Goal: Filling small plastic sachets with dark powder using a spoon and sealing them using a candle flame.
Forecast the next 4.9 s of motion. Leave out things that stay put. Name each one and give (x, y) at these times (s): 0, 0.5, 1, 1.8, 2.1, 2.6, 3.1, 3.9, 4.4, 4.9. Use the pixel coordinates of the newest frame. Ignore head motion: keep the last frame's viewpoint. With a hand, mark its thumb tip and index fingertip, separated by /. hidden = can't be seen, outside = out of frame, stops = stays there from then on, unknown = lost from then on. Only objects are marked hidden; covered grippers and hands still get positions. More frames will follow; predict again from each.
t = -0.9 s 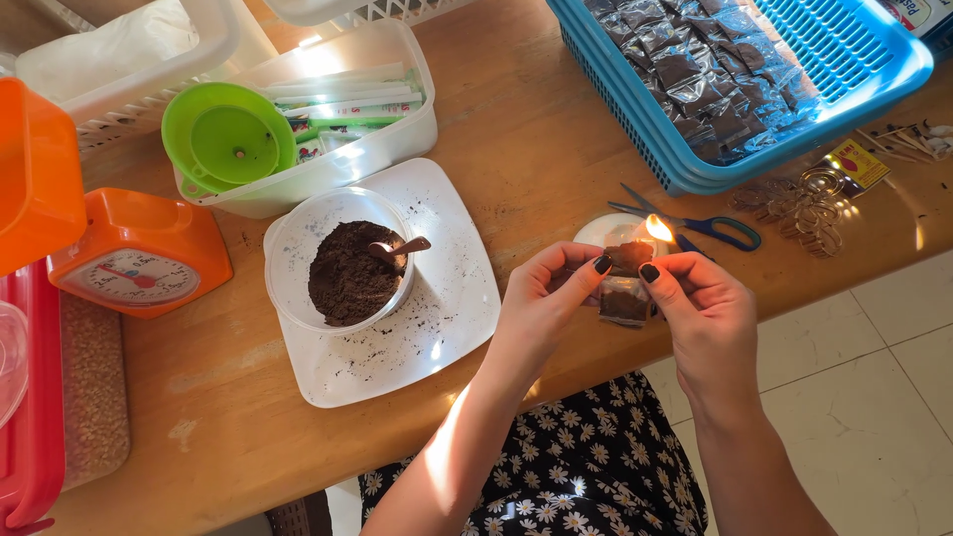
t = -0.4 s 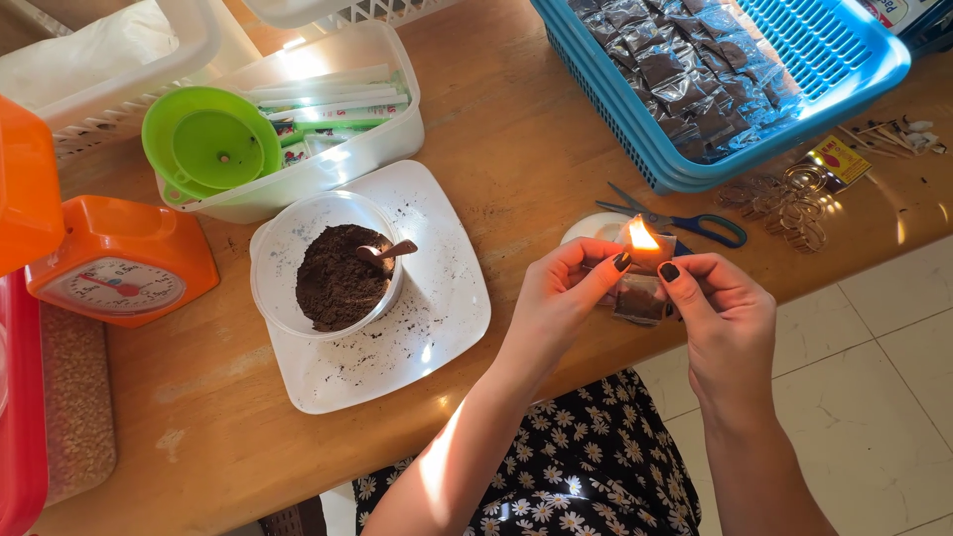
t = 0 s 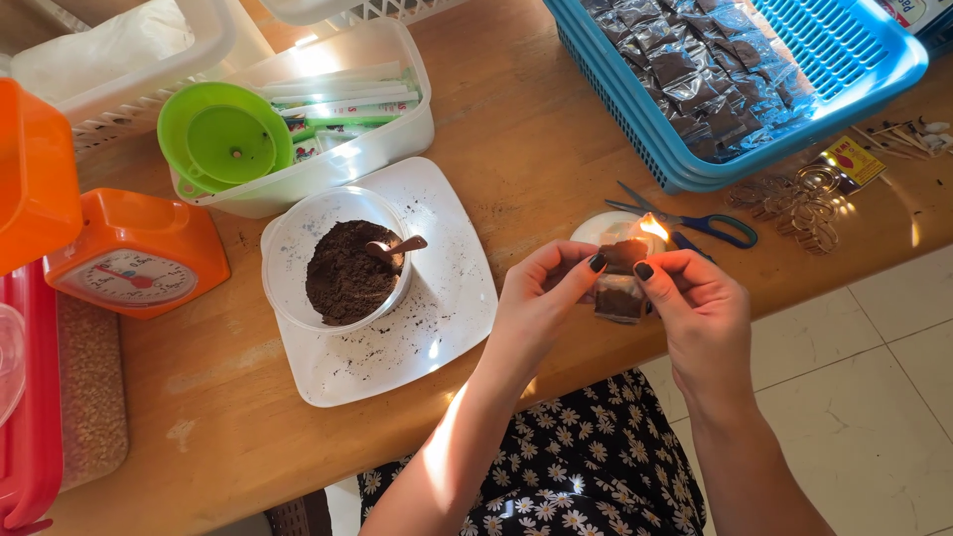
left hand: (603, 260)/(609, 258) (571, 325)/(579, 306) (559, 367)/(556, 310) (564, 363)/(564, 355) (562, 367)/(562, 360) (555, 369)/(555, 370) (545, 380)/(553, 382) (556, 374)/(563, 375) (589, 351)/(592, 296) (604, 317)/(610, 308)
right hand: (640, 263)/(633, 274) (603, 318)/(586, 309) (591, 334)/(581, 334) (584, 352)/(576, 353) (579, 355)/(571, 360) (580, 360)/(578, 370) (596, 364)/(589, 372) (608, 370)/(605, 381) (617, 325)/(609, 339) (637, 291)/(633, 288)

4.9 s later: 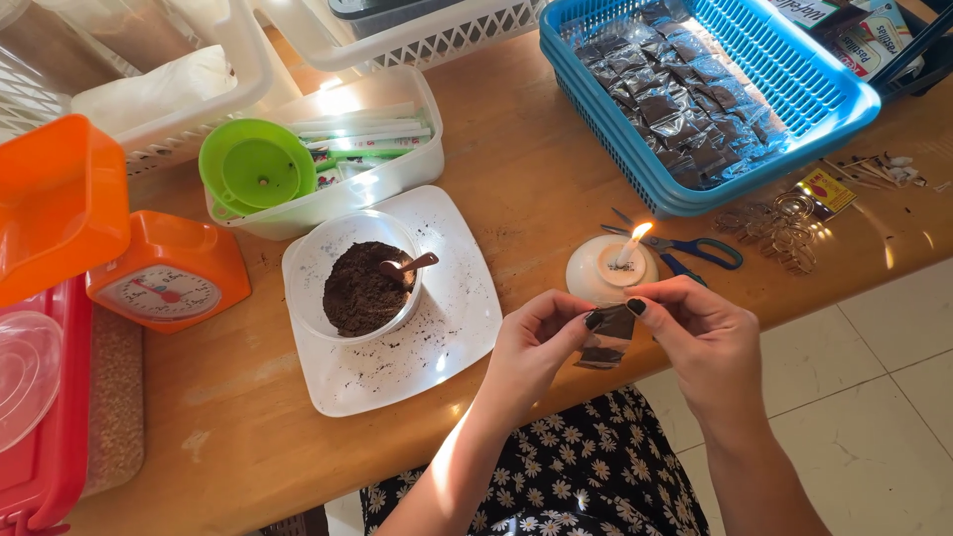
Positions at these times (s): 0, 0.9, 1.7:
left hand: (601, 324)/(606, 317) (594, 272)/(600, 270) (613, 267)/(614, 267)
right hand: (630, 300)/(626, 297) (620, 270)/(611, 281) (643, 266)/(635, 277)

